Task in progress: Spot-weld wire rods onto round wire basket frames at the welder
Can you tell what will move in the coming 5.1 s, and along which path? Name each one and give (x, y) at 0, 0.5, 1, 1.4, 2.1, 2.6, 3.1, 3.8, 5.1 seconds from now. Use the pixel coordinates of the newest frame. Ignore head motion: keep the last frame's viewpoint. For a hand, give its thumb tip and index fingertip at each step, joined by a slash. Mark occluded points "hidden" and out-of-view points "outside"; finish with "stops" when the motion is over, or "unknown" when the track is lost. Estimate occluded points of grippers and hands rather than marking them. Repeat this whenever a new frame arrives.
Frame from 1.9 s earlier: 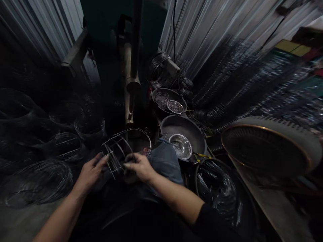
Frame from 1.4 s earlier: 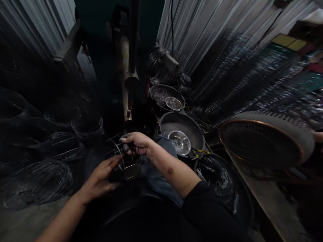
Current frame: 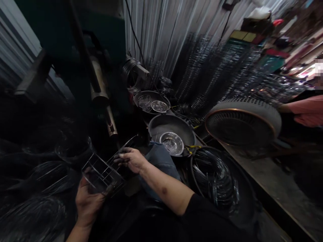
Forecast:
round wire basket frame with looped handle: (105, 172) (105, 171) (108, 162) (112, 148) (110, 140) (110, 138) (110, 137) (107, 138) (109, 137)
right hand: (117, 155)/(119, 153) (115, 153)/(117, 150) (120, 141)/(122, 142) (124, 127)/(127, 129) (119, 120)/(123, 124) (119, 118)/(122, 121) (120, 118)/(123, 121) (116, 118)/(120, 121) (115, 115)/(119, 120)

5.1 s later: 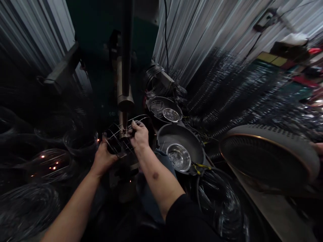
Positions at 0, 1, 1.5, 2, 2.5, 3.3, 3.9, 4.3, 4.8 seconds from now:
round wire basket frame with looped handle: (121, 138) (116, 207) (123, 205) (127, 192) (127, 187) (125, 184) (123, 183) (124, 181) (124, 180)
left hand: (122, 152)/(112, 138) (113, 182)/(120, 168) (114, 147)/(116, 145) (117, 134)/(120, 132) (118, 133)/(121, 131) (114, 134)/(112, 131) stops
right hand: (132, 118)/(135, 124) (138, 163)/(131, 157) (130, 142)/(129, 139) (134, 132)/(131, 133) (134, 131)/(131, 131) (136, 130)/(136, 129) (133, 130)/(136, 130) (134, 129)/(138, 130) (133, 128)/(139, 132)

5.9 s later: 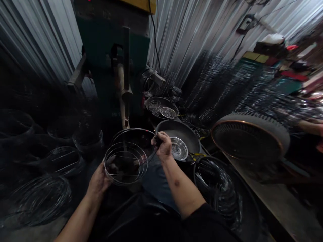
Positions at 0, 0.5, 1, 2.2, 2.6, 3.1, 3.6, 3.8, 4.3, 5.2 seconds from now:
round wire basket frame with looped handle: (128, 159) (119, 162) (125, 162) (117, 155) (113, 148) (112, 140) (112, 135) (111, 134) (109, 133) (116, 167)
short wire piece: hidden hidden hidden (146, 146) (132, 138) (128, 127) (127, 122) (127, 122) (131, 120) hidden
left hand: (106, 160)/(114, 158) (101, 158)/(103, 162) (114, 157)/(112, 162) (107, 153)/(106, 155) (104, 149)/(102, 148) (102, 137)/(102, 140) (103, 130)/(103, 131) (102, 129)/(101, 130) (100, 125)/(100, 128) (104, 197)/(110, 172)
right hand: (157, 134)/(156, 137) (173, 143)/(174, 142) unknown

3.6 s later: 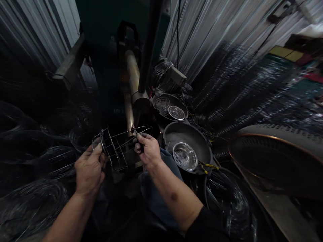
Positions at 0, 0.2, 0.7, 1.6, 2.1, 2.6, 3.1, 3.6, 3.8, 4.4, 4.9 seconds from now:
round wire basket frame with looped handle: (115, 149) (114, 147) (111, 145) (119, 197) (121, 181) (126, 169) (126, 174) (117, 177) (117, 171) (111, 166) (109, 158)
short wire piece: hidden hidden hidden hidden hidden hidden (192, 156) (193, 155) (181, 166) (139, 153) (135, 142)
left hand: (103, 143)/(103, 142) (102, 141)/(101, 140) (100, 136)/(100, 137) outside/(112, 200) (119, 204)/(113, 191) (119, 173)/(111, 171) (118, 179)/(111, 185) (105, 181)/(103, 182) (107, 175)/(104, 175) (102, 171)/(99, 167) (99, 161)/(97, 156)
right hand: (136, 133)/(139, 136) (135, 132)/(138, 135) (140, 125)/(143, 128) (128, 181)/(130, 178) (179, 148)/(179, 149) (185, 157)/(186, 156) (191, 158)/(192, 155) (190, 156)/(190, 156) (181, 167)/(181, 168) (139, 156)/(141, 158) (135, 145)/(137, 147)

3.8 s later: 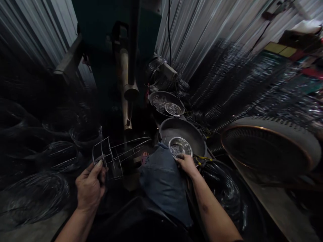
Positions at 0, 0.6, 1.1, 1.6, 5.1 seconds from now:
round wire basket frame with looped handle: (113, 157) (108, 153) (106, 146) (107, 137) (75, 178)
short wire piece: (175, 157) (133, 142) (129, 132) (128, 123) hidden
left hand: (104, 160)/(101, 161) (100, 157)/(97, 155) (97, 148)/(95, 145) (99, 137)/(97, 137) (95, 203)/(63, 190)
right hand: (174, 158)/(175, 158) (133, 143)/(135, 146) (129, 133)/(132, 136) (129, 123)/(132, 127) (83, 188)/(86, 168)

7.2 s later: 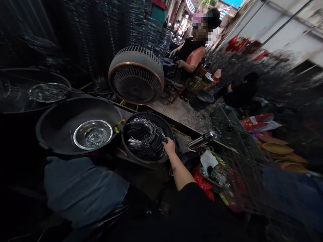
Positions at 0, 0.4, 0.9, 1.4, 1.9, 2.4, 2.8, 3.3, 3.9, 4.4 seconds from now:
long curved wire rods: (157, 133) (161, 138) (157, 126) (88, 143) outside outside outside outside outside outside
right hand: (165, 142)/(166, 139) (168, 142)/(167, 141) (165, 128)/(168, 128) (89, 142)/(103, 135) outside outside outside outside outside outside

